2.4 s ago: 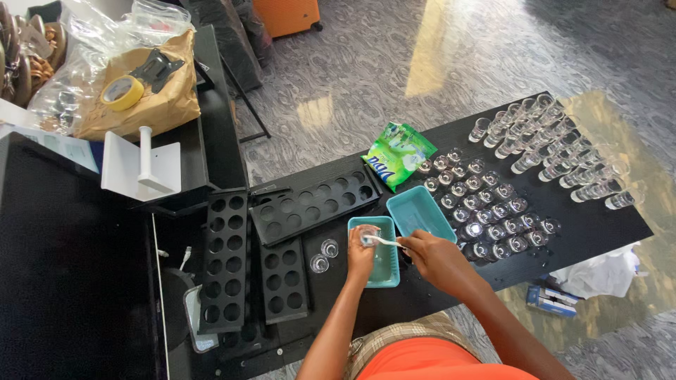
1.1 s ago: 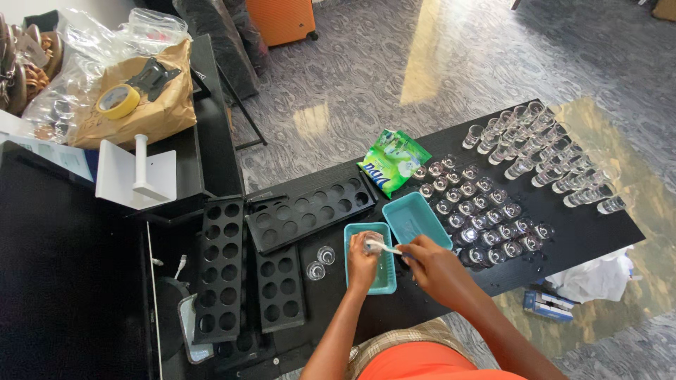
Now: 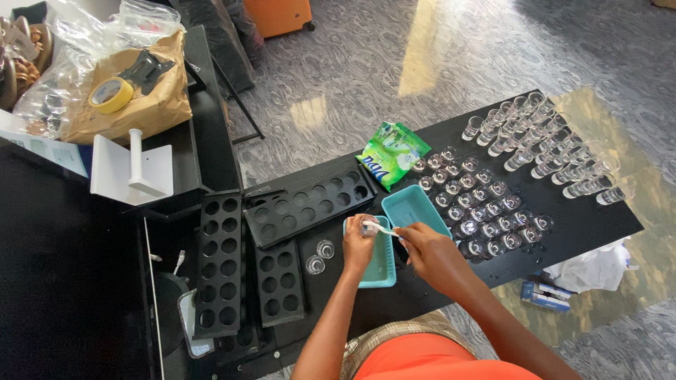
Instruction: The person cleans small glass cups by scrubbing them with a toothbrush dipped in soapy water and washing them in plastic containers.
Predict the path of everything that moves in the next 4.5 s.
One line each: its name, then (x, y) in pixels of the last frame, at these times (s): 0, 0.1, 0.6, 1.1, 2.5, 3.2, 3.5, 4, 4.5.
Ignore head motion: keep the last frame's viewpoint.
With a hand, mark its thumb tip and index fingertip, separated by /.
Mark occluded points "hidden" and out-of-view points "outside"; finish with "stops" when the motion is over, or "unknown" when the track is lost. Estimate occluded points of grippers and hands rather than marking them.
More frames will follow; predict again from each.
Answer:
white and blue toothbrush: (387, 231) (386, 232) (385, 235) (404, 224) (376, 233) stops
small clear glass cup: (368, 227) (368, 226) (365, 228) (365, 230) (369, 242) (390, 215) (398, 202) (409, 220) (408, 223)
small clear glass cup: hidden hidden hidden hidden hidden (423, 204) (429, 203) (426, 211) (438, 207)
left hand: (373, 229)/(372, 220) (372, 231)/(372, 219) (367, 233)/(366, 219) (379, 235)/(372, 222) (382, 245)/(376, 241) (406, 216)/(398, 209) (413, 206)/(397, 195) (412, 204)/(414, 209) (413, 215)/(394, 222)
right hand: (406, 244)/(396, 231) (402, 244)/(393, 232) (398, 243)/(390, 233) (421, 230)/(415, 227) (403, 233)/(407, 211) (422, 214)/(419, 197) (431, 214)/(429, 194) (420, 220)/(429, 207) (439, 217)/(435, 198)

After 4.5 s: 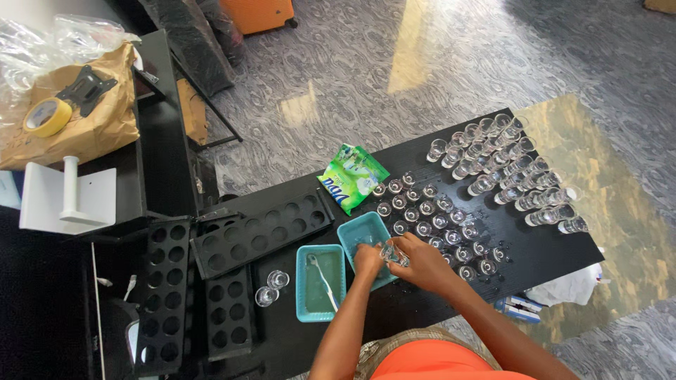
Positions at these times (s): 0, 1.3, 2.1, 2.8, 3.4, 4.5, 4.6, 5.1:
small clear glass cup: (376, 250) (364, 242) (349, 246) (362, 244) (359, 242) (345, 267) (346, 266) (350, 269)
small clear glass cup: (392, 253) (377, 245) (378, 246) (367, 245) (372, 243) (372, 248) stops
left hand: (380, 243)/(362, 249) (363, 253)/(361, 234) (354, 253)/(348, 240) (371, 252)/(364, 234) (361, 252)/(359, 235) (352, 252)/(358, 260) (354, 251)/(358, 259) (358, 254)/(361, 261)
right hand: (392, 265)/(390, 243) (373, 257)/(379, 237) (368, 255)/(376, 235) (370, 250)/(358, 231) (370, 255)/(377, 236) (367, 256)/(382, 262) (369, 258)/(386, 260) (370, 262)/(387, 259)

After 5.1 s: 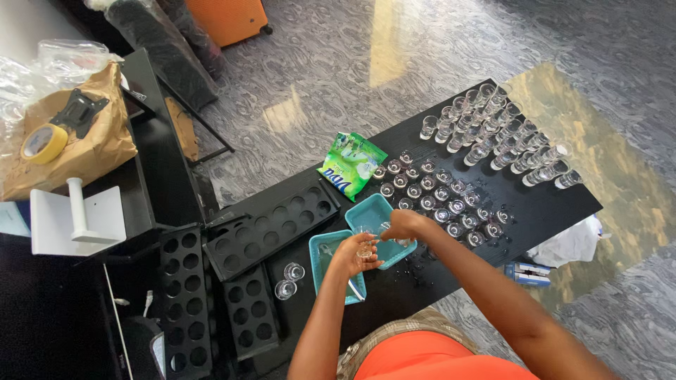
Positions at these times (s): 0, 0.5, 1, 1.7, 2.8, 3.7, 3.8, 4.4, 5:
small clear glass cup: (364, 251) (350, 240) (387, 234) (463, 219) (459, 235) (442, 224) (442, 220) (479, 187) (455, 158)
small clear glass cup: (384, 229) (384, 237) (452, 223) (541, 187) (462, 150) (441, 145) (451, 147) stops
left hand: (371, 236)/(374, 242) (365, 245)/(358, 236) (404, 236)/(395, 223) (483, 219)/(470, 205) (479, 231)/(464, 220) (461, 222)/(449, 214) (459, 218)/(447, 208) (490, 199)/(474, 186) (470, 221)/(468, 214)
right hand: (384, 241)/(399, 237) (379, 248)/(390, 231) (455, 212)/(429, 209) (544, 186)/(531, 182) (453, 153)/(447, 144) (446, 151)/(430, 138) (450, 146)/(440, 131) (489, 184)/(477, 173) (459, 164)/(459, 149)

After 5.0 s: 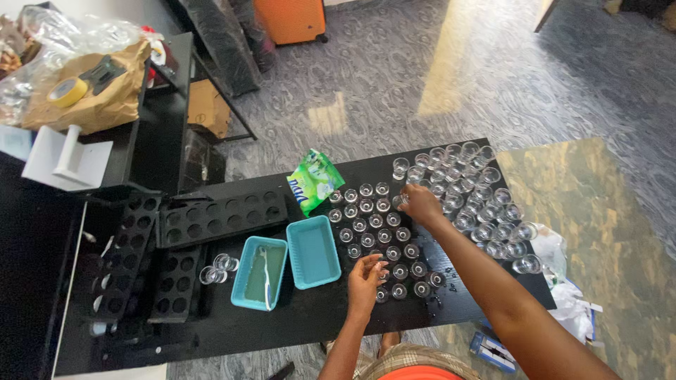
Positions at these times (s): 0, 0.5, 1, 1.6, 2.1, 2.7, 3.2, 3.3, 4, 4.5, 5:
white and blue toothbrush: (266, 278) (266, 278) (266, 278) (266, 278) (266, 278) (266, 278) (266, 278) (266, 278) (266, 278) (266, 278) (286, 271)
small clear glass cup: (400, 201) (400, 200) (400, 200) (417, 201) stops
small clear glass cup: (225, 263) (225, 263) (225, 263) (225, 263) (225, 263) (238, 261) (228, 252) (233, 251) (282, 249) (272, 250) (271, 250)
small clear glass cup: (212, 275) (212, 275) (212, 275) (212, 275) (212, 275) (231, 272) (231, 271) (232, 271) (233, 280) (248, 269) (252, 260)
left hand: (377, 266)/(380, 258) (375, 268)/(379, 260) (375, 267)/(379, 261) (350, 245)/(354, 239) (245, 263)/(241, 251) (233, 281)/(220, 258) (233, 277)/(222, 265) (234, 277)/(222, 266) (227, 266)/(225, 267) (251, 267)/(253, 265) (256, 265)/(254, 257)
right hand: (400, 207)/(405, 193) (402, 206)/(398, 193) (402, 209)/(397, 196) (390, 239)/(390, 224) (273, 266)/(277, 251) (238, 266)/(224, 245) (224, 246)/(229, 239) (231, 240)/(229, 240) (271, 256)/(282, 235) (266, 261)/(279, 252) (270, 288)/(282, 284)

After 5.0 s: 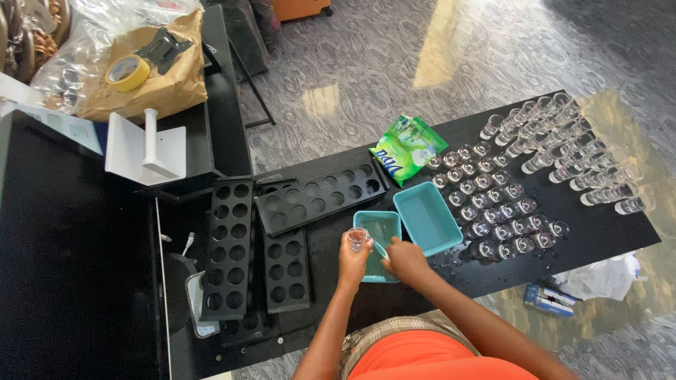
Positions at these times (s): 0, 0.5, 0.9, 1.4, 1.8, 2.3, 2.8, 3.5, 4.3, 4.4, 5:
white and blue toothbrush: (380, 249) (396, 229) (395, 235) (405, 233) (396, 238) (410, 232) (399, 234) (406, 237) (439, 241) (440, 242) (435, 236)
small clear glass cup: (357, 239) (371, 243) (373, 246) (371, 246) (376, 260) (372, 240) (371, 236) (376, 229) (398, 235) stops
left hand: (370, 241)/(363, 234) (381, 241)/(367, 243) (382, 249)/(361, 240) (379, 250)/(367, 243) (382, 250)/(381, 255) (376, 249)/(374, 236) (379, 237)/(375, 226) (379, 231)/(375, 220) (401, 235)/(396, 224) stops
right hand: (382, 264)/(393, 259) (404, 239)/(412, 245) (401, 245)/(409, 250) (412, 241)/(417, 244) (405, 246)/(409, 247) (420, 237)/(416, 228) (397, 242)/(397, 231) (418, 249)/(405, 241) (458, 251)/(441, 248) (455, 251)/(441, 244) (461, 242)/(439, 242)

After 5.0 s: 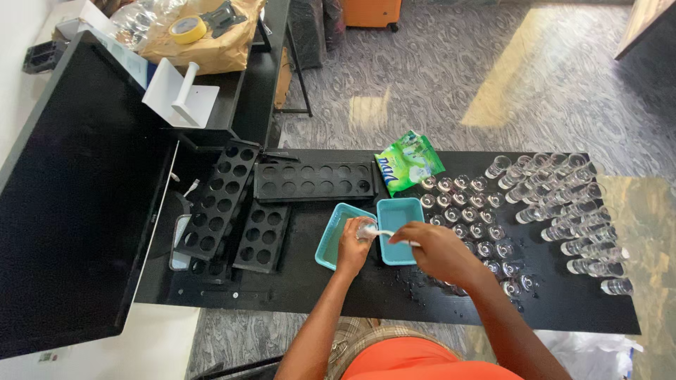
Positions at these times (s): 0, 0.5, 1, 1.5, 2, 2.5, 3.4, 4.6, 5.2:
white and blue toothbrush: (389, 234) (380, 221) (359, 210) (374, 203) (355, 235) (340, 245) stops
small clear glass cup: (364, 229) (358, 223) (348, 219) (346, 223) (346, 248) (339, 237) (334, 237) (343, 240) (338, 241)
left hand: (374, 233)/(371, 221) (368, 225)/(363, 218) (360, 223)/(355, 213) (358, 230)/(352, 219) (348, 222)/(353, 237) (351, 237)/(345, 229) (345, 242)/(339, 234) (354, 246)/(346, 235) (348, 250)/(341, 237)
right hand: (411, 247)/(391, 241) (392, 231)/(389, 224) (376, 230)/(374, 220) (391, 222)/(391, 214) (365, 252)/(365, 245) (360, 231)/(365, 228) (351, 206)/(353, 203) (377, 178)/(374, 206) (379, 174)/(372, 210)

